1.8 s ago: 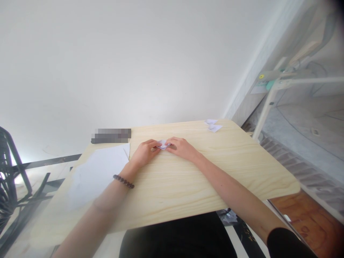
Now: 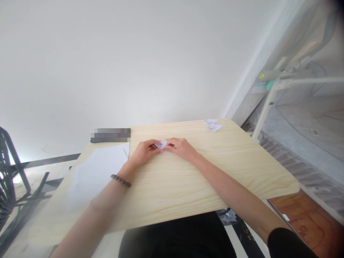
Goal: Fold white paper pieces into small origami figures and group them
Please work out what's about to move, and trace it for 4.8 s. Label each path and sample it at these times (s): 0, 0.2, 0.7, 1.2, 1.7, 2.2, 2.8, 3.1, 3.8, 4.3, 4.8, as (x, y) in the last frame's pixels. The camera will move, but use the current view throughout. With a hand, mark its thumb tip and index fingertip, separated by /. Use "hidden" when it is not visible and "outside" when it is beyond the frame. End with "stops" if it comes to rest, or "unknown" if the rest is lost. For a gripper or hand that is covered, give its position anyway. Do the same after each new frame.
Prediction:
right hand: (167, 148)/(166, 147) (167, 148)/(166, 148) (169, 147)/(166, 147) (168, 149)/(167, 149) (168, 150)/(165, 148) (167, 149)/(163, 148) (166, 149)/(165, 149) (167, 146)/(166, 145) (167, 147)/(169, 144) (169, 142)/(171, 141) (167, 147)/(165, 144)

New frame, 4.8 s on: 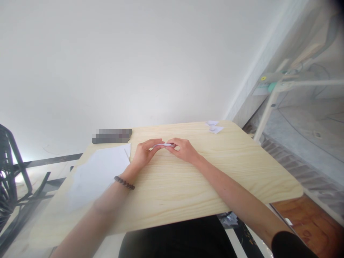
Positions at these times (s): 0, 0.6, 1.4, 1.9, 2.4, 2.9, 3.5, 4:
left hand: (162, 147)/(164, 143) (164, 148)/(166, 147) (163, 149)/(164, 149) (163, 148)/(166, 148) (164, 151)/(165, 148) (163, 148)/(164, 150) (162, 150)/(162, 145) (164, 150)/(165, 150)

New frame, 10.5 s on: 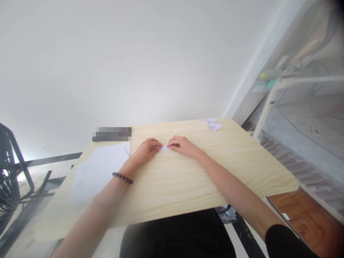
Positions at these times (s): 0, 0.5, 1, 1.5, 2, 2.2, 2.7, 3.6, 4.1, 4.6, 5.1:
left hand: (160, 148)/(163, 147) (160, 148)/(163, 146) (160, 148)/(163, 145) (161, 149)/(162, 148) (160, 149)/(165, 149) (160, 150)/(165, 150) (161, 151)/(166, 149) (161, 147)/(163, 146) (161, 148)/(164, 148) (167, 147)/(168, 147) (163, 147)/(167, 146)

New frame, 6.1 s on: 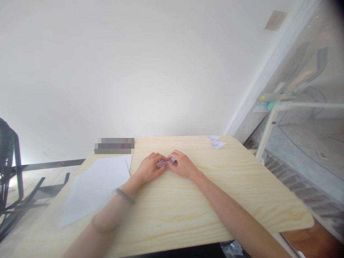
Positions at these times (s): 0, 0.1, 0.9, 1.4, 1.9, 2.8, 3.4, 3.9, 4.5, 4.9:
small white origami paper boat: (166, 162) (167, 163) (167, 163) (167, 160) (167, 159) (166, 162) (167, 161) (167, 162) (170, 157) (202, 147)
left hand: (165, 165)/(167, 163) (166, 165)/(168, 163) (165, 165)/(167, 163) (159, 161)/(161, 162) (159, 159)/(162, 158) (160, 160)/(163, 160) (160, 159)/(162, 159) (159, 160)/(161, 161) (160, 161)/(160, 155) (166, 166)/(168, 161)
right hand: (170, 164)/(167, 162) (169, 165)/(167, 162) (168, 165)/(167, 162) (174, 165)/(172, 163) (175, 159)/(173, 155) (173, 160)/(170, 159) (174, 158)/(171, 156) (173, 158)/(172, 159) (179, 153)/(177, 154) (210, 144)/(208, 144)

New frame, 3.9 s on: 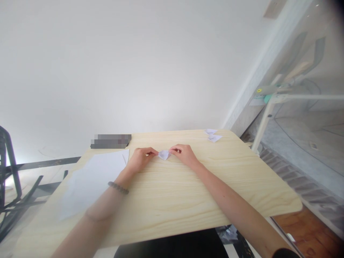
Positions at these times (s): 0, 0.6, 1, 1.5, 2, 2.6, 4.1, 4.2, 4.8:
small white origami paper boat: (164, 155) (167, 150) (199, 139) (219, 146) stops
left hand: (157, 154)/(158, 155) (158, 154)/(157, 149) (163, 159)/(165, 155) (164, 159)/(166, 155) (164, 159)/(167, 155) (149, 157)/(147, 152) (116, 152)/(116, 144) (117, 152)/(115, 144) (124, 161)/(120, 154)
right hand: (171, 151)/(169, 153) (176, 147)/(175, 147) (207, 137)/(205, 137) (226, 144)/(226, 143) (218, 137)/(218, 135) (167, 157)/(163, 152) stops

